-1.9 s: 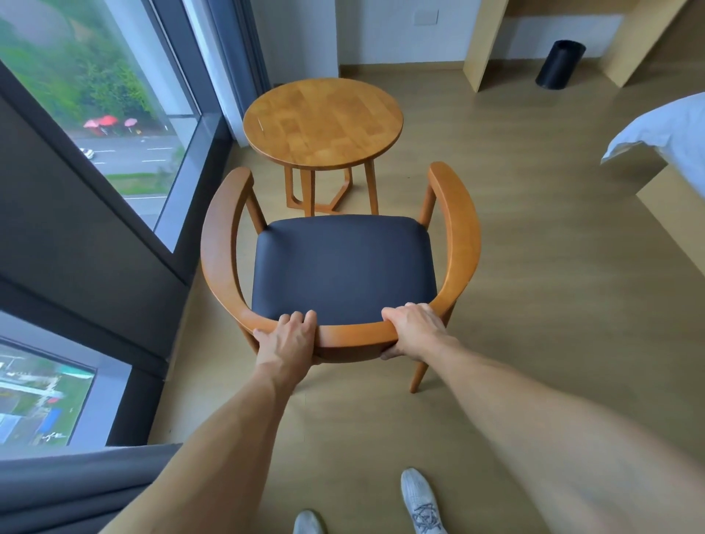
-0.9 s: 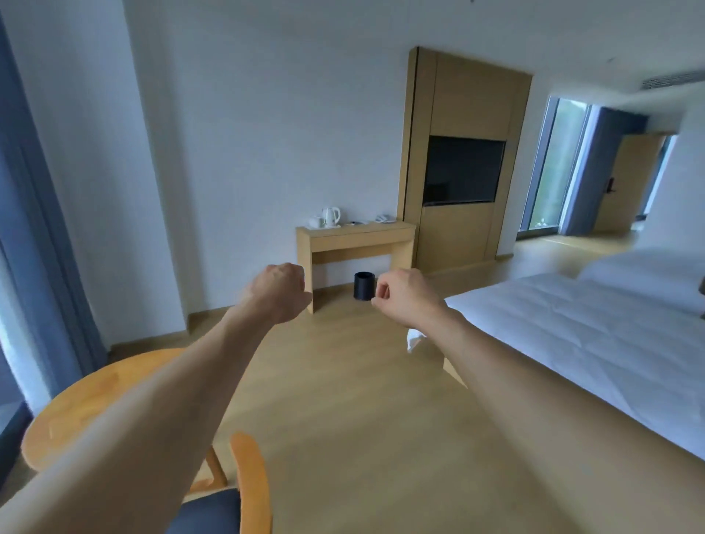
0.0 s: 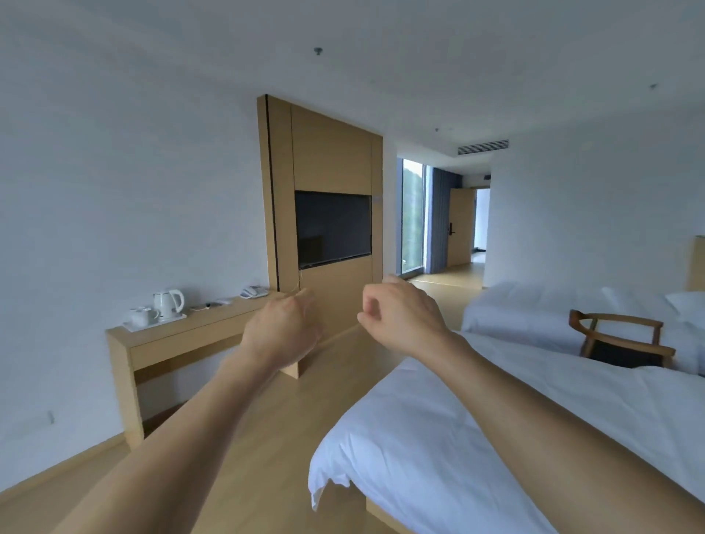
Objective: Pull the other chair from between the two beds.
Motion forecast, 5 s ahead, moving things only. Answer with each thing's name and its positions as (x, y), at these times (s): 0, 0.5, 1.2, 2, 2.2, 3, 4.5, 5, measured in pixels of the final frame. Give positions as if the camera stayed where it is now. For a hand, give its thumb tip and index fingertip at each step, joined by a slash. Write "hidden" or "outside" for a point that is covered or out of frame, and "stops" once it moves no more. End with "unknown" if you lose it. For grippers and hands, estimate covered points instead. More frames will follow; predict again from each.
left hand: (322, 319)/(313, 316) (305, 266)/(298, 268) (336, 243)/(333, 244) (387, 241)/(391, 236) (403, 239)/(407, 234) (469, 242)/(475, 237) (565, 308)/(580, 303) (568, 319)/(581, 319)
right hand: (363, 311)/(373, 323) (345, 264)/(347, 266) (351, 244)/(348, 243) (396, 241)/(400, 239) (408, 240)/(412, 238) (473, 244)/(477, 244) (566, 309)/(577, 307) (567, 318)/(578, 320)

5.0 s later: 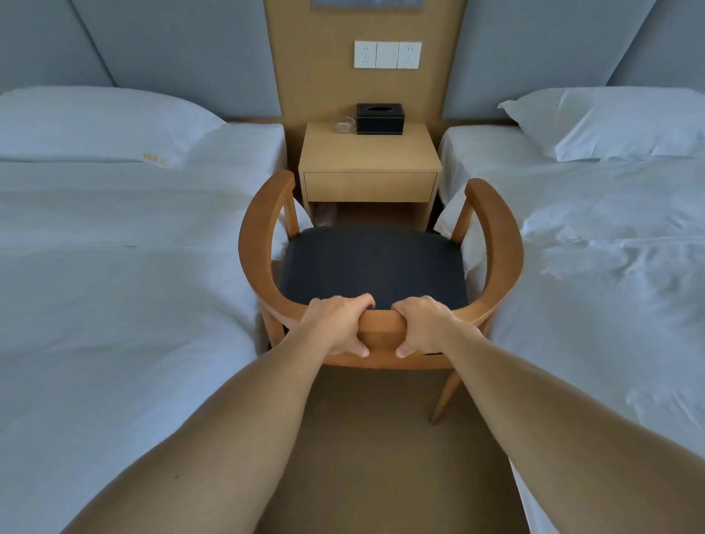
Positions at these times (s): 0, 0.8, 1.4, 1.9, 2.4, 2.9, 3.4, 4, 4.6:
wooden armchair with dark seat: (374, 277) (374, 293) (380, 343) (376, 407) (381, 487) outside outside outside outside
left hand: (371, 352)/(372, 307) (362, 395)/(371, 350) (363, 526)/(377, 463) outside outside outside unknown
right hand: (392, 354)/(389, 318) (397, 399)/(393, 352) outside/(405, 464) outside outside outside unknown

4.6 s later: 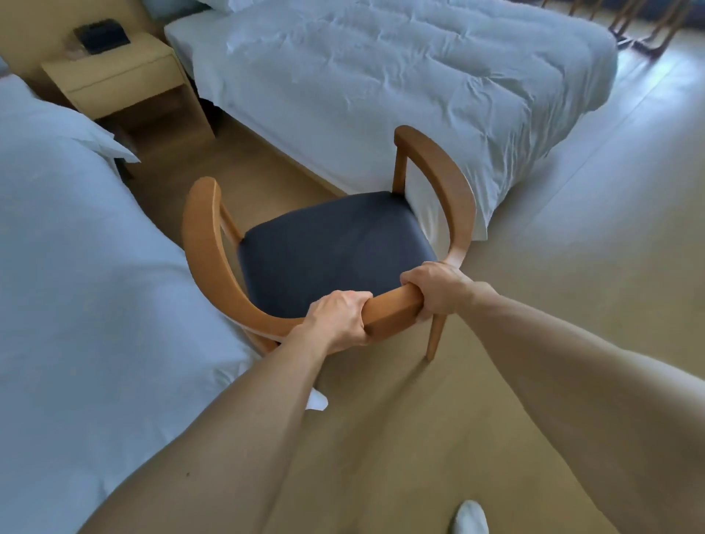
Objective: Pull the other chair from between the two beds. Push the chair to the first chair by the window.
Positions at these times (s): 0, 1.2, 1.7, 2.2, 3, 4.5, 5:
wooden armchair with dark seat: (334, 255) outside outside outside outside outside outside
left hand: (372, 335)/(370, 314) outside outside outside outside (663, 369)/(682, 338) outside
right hand: (415, 321)/(409, 294) outside outside outside outside outside outside

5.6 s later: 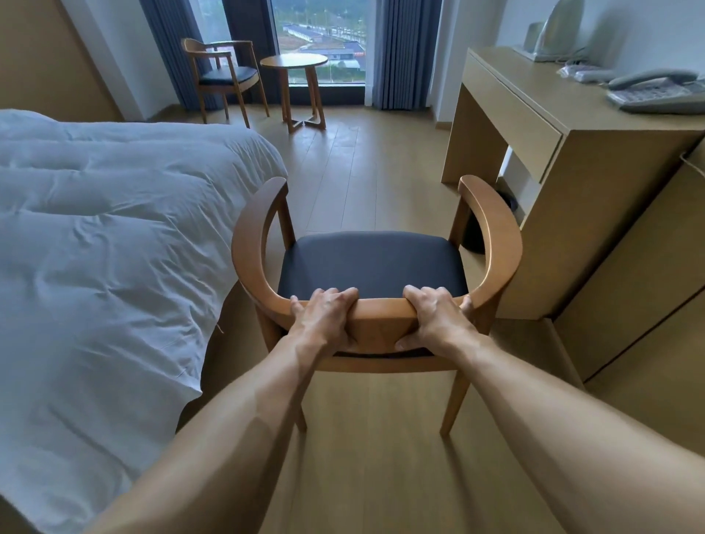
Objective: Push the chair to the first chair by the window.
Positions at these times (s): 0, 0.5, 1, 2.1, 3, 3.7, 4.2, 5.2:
wooden armchair with dark seat: (373, 277) (369, 203) (378, 154) (363, 101) (368, 78) (370, 64) (381, 56) (386, 45)
left hand: (353, 339)/(352, 312) (357, 246)/(355, 222) (366, 186)/(363, 170) (358, 122)/(357, 109) (357, 95)/(357, 86) (362, 79)/(362, 71) (373, 71)/(373, 63) (385, 59)/(383, 53)
right hand: (392, 342)/(405, 309) (384, 243)/(392, 220) (392, 184)/(395, 167) (374, 121)/(376, 112) (370, 94)/(373, 87) (372, 78)/(376, 73) (384, 69)/(386, 65) (394, 56)/(394, 51)

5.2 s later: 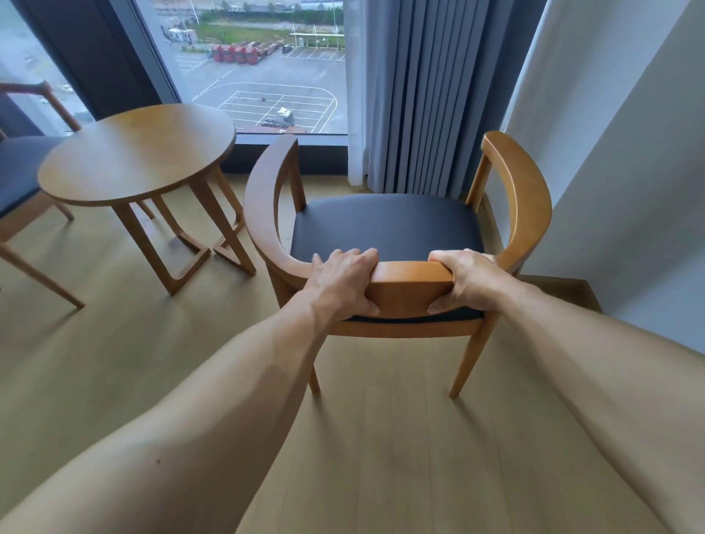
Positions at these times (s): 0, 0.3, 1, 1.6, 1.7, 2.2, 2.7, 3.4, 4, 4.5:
wooden armchair with dark seat: (387, 240) (405, 198) (385, 156) (364, 148) (363, 149) (375, 144) (383, 126) (357, 112) (347, 111) (345, 109)
left hand: (377, 309)/(368, 275) (402, 264)/(391, 234) (414, 206)/(391, 193) (415, 185)/(388, 181) (414, 185)/(387, 181) (419, 184)/(396, 174) (432, 153)/(412, 146) (403, 131)/(389, 125) (392, 131)/(377, 125) (391, 131)/(367, 126)
right hand: (422, 308)/(424, 275) (442, 259)/(439, 231) (473, 191)/(468, 166) (445, 156)/(433, 141) (442, 155)/(428, 139) (442, 150)/(426, 137) (442, 129)/(427, 118) (408, 111)/(396, 108) (397, 110)/(389, 103) (392, 105)/(385, 99)

